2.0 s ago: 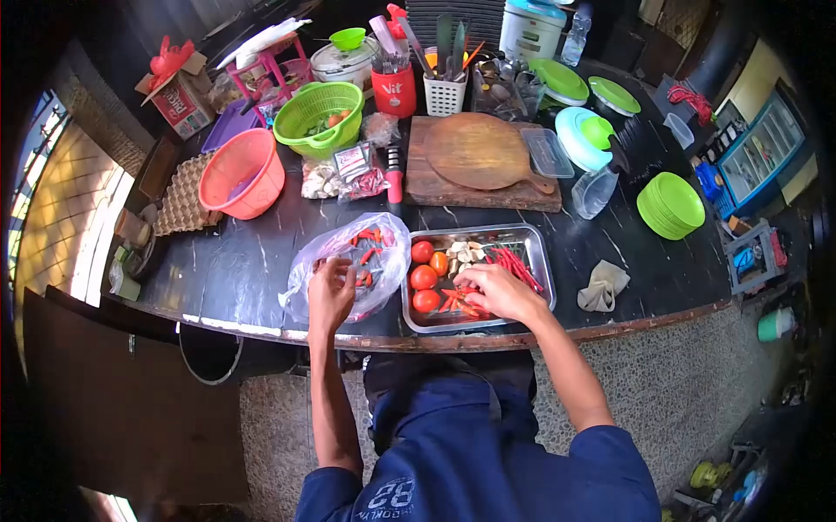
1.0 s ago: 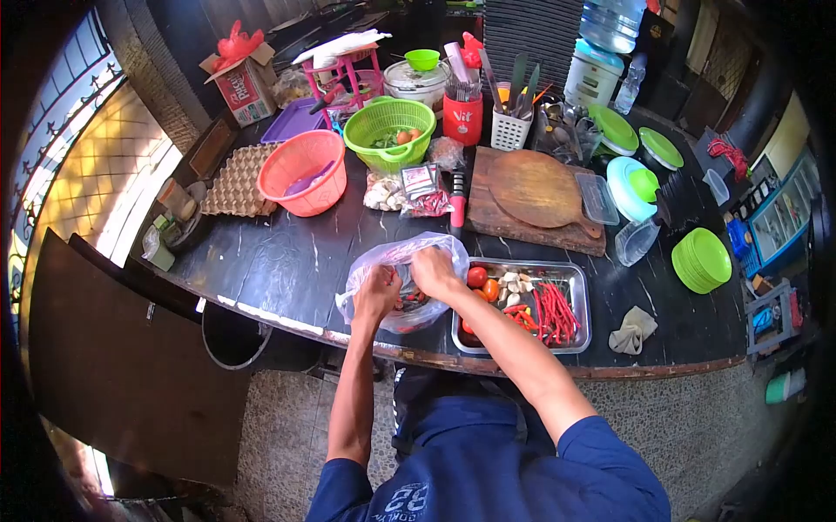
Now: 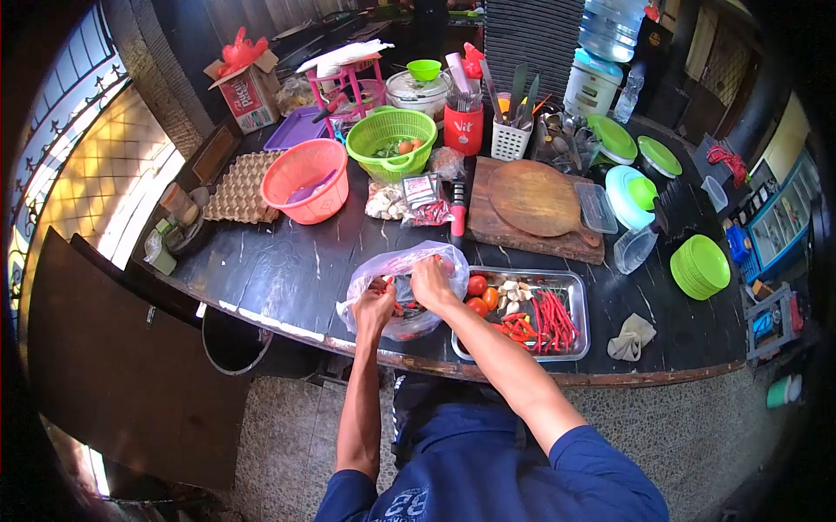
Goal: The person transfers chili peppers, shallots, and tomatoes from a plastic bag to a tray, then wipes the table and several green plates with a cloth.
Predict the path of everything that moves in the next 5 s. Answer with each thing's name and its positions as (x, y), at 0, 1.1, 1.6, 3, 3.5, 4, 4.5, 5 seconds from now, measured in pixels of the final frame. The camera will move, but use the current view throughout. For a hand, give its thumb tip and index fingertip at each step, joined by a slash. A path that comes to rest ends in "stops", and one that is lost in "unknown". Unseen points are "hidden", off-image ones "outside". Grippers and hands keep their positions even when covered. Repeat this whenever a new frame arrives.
handful of small red chili peppers: (388, 281) (492, 313) (511, 322) hidden hidden hidden hidden hidden
left hand: (391, 283)/(385, 288) (500, 311)/(494, 308) (457, 303)/(454, 298) (490, 334)/(498, 325) (434, 303)/(440, 296) (394, 299)/(384, 297) stops
right hand: (413, 275)/(418, 272) (500, 301)/(498, 293) (515, 324)/(510, 317) (526, 331)/(525, 317) (497, 318)/(495, 307) (401, 303)/(401, 297) (397, 298)/(401, 290) (401, 300)/(401, 289)

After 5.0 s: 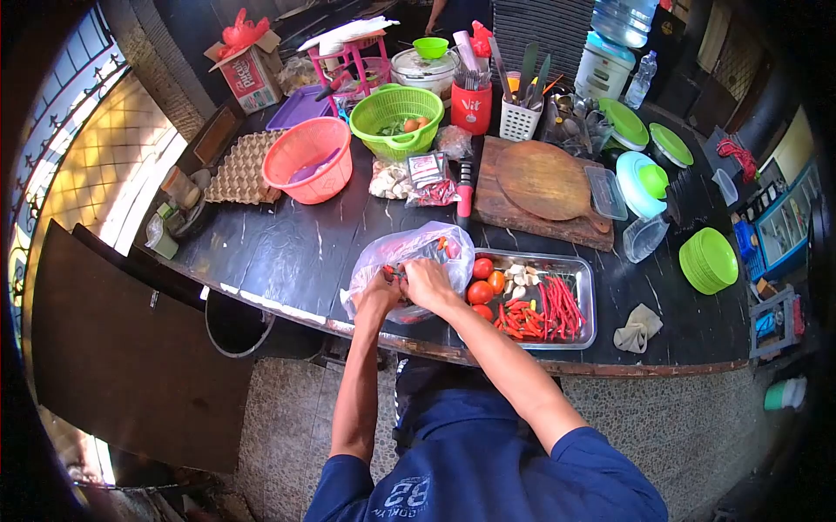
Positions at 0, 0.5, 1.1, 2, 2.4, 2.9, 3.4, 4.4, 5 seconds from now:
left hand: (400, 279)/(388, 278) (404, 272)/(393, 274) (443, 281)/(448, 274) (432, 245)/(429, 241) (445, 264)/(439, 255) (518, 313)/(519, 298) (490, 293)/(492, 286) (419, 276)/(415, 270) (447, 264)/(445, 251)
right hand: (405, 282)/(405, 271) (413, 273)/(417, 264) (451, 276)/(446, 269) (519, 309)/(521, 294) (519, 292)/(524, 280) (527, 296)/(524, 289) (515, 284)/(516, 274) (428, 257)/(425, 252) (471, 254)/(469, 254)

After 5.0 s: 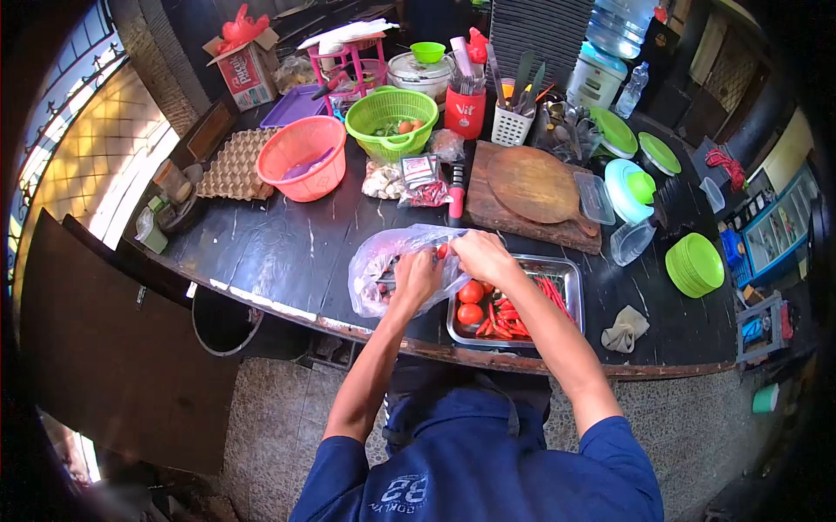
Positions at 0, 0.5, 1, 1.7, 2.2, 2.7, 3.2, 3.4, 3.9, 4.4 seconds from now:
red tomato: (443, 249) (434, 257) (451, 288) (462, 311) (469, 325) stops
red tomato: (470, 315) (470, 315) (470, 315) (490, 305) stops
left hand: (439, 263)/(437, 250) (442, 267)/(432, 251) (460, 298)/(450, 271) (474, 323)/(472, 311) (391, 280)/(395, 270) (384, 270)/(383, 268) (397, 315)/(397, 308) (397, 316)/(392, 310) (418, 308)/(416, 295) (514, 322)/(514, 308)
right hand: (463, 253)/(461, 253) (471, 273)/(472, 259) (489, 295)/(494, 283) (488, 313)/(497, 291) (492, 300)/(502, 278) (413, 270)/(412, 262) (405, 264)/(402, 263) (408, 281)/(404, 273) (438, 284)/(433, 274) (518, 302)/(515, 296)

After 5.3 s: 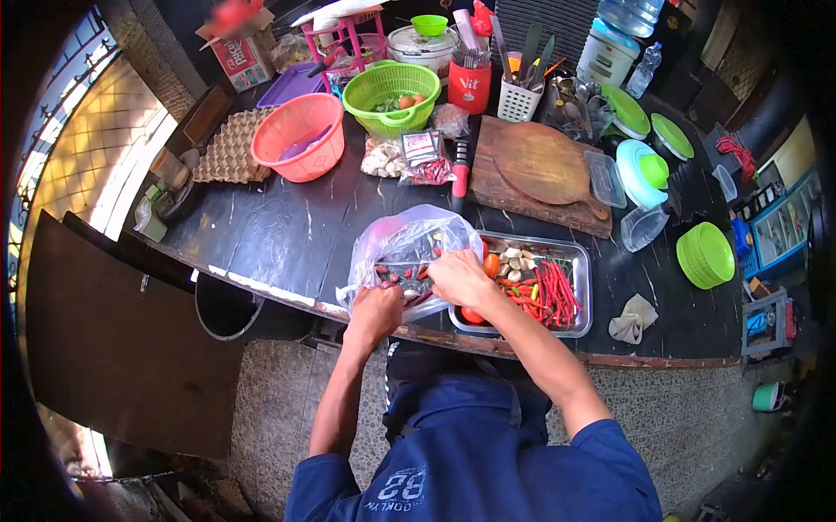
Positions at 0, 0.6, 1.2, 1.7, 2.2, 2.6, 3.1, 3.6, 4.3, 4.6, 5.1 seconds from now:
long red chili pepper: hidden hidden (421, 274) (532, 250) (569, 290) hidden hidden hidden hidden hidden hidden
left hand: (400, 302)/(396, 304) (390, 307)/(386, 301) (389, 268)/(386, 257) (501, 293)/(496, 281) (530, 300)/(531, 294) (434, 264)/(437, 253) (359, 264)/(352, 242) (406, 276)/(406, 270) (412, 262)/(405, 263) (424, 257)/(423, 247) (523, 299)/(519, 293)
right hand: (437, 279)/(442, 278) (430, 295)/(430, 287) (429, 282)/(425, 273) (524, 267)/(526, 253) (566, 289)/(574, 281) (549, 285)/(558, 266) (435, 286)/(433, 274) (434, 274)/(422, 265) (438, 251)/(438, 246) (433, 260)/(436, 251) (533, 293)/(532, 285)

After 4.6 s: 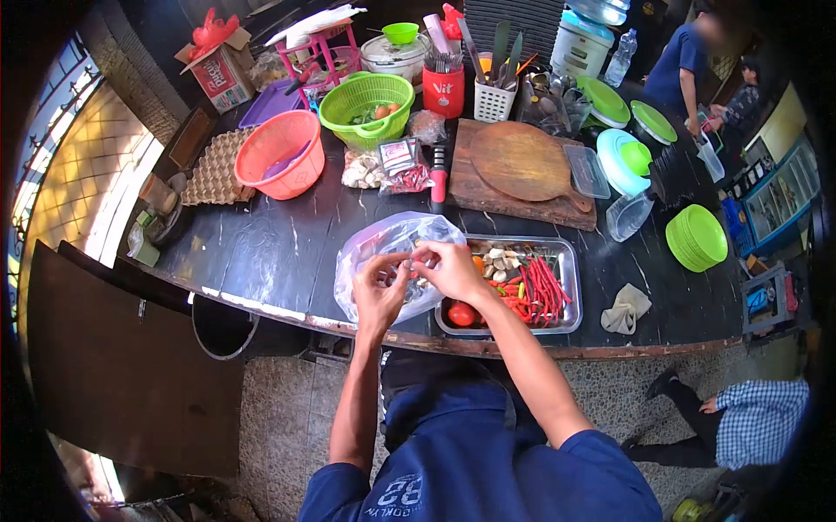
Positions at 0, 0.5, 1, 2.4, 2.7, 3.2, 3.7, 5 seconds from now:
translucent plastic bag: (397, 265) (397, 265) (397, 265) (395, 265) (388, 271) (387, 269) (390, 270) (375, 274)
left hand: (405, 264)/(403, 255) (508, 299)/(504, 293) (421, 271)/(421, 262) (397, 308)/(390, 300) (377, 294)/(370, 286) (385, 282)/(376, 273) (373, 287)/(367, 273) (358, 276)/(351, 279)
right hand: (414, 266)/(417, 258) (518, 292)/(517, 284) (490, 274)/(492, 265) (418, 254)/(420, 250) (393, 253)/(395, 256) (384, 258)/(371, 274) (507, 268)/(504, 257) (373, 304)/(374, 286)

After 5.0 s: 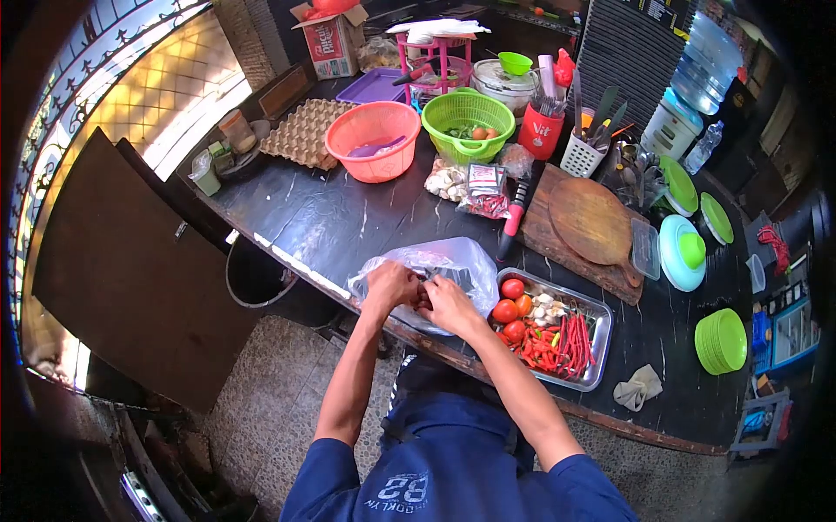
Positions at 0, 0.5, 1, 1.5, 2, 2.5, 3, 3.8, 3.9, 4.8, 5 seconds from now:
handful of purple shallots: (421, 281) (419, 278) (432, 278) (462, 298) (576, 334) (603, 359) (566, 302) (545, 298) stops
left hand: (416, 277)/(407, 277) (415, 272)/(403, 271) (417, 268)/(413, 264) (461, 298)/(457, 293) (552, 321)/(554, 301) (552, 328)/(566, 311) (537, 313)/(542, 303) (531, 324)/(533, 316) (533, 326)/(535, 319) (417, 287)/(421, 284) (414, 299)/(415, 291)
right hand: (421, 307)/(427, 291) (433, 291)/(432, 282) (448, 272)/(434, 270) (464, 287)/(455, 296) (587, 318)/(577, 321) (613, 344)/(603, 346) (569, 285)/(563, 286) (546, 305)/(545, 288) (548, 303)/(547, 289) (489, 312)/(490, 304) (429, 306)/(428, 293)

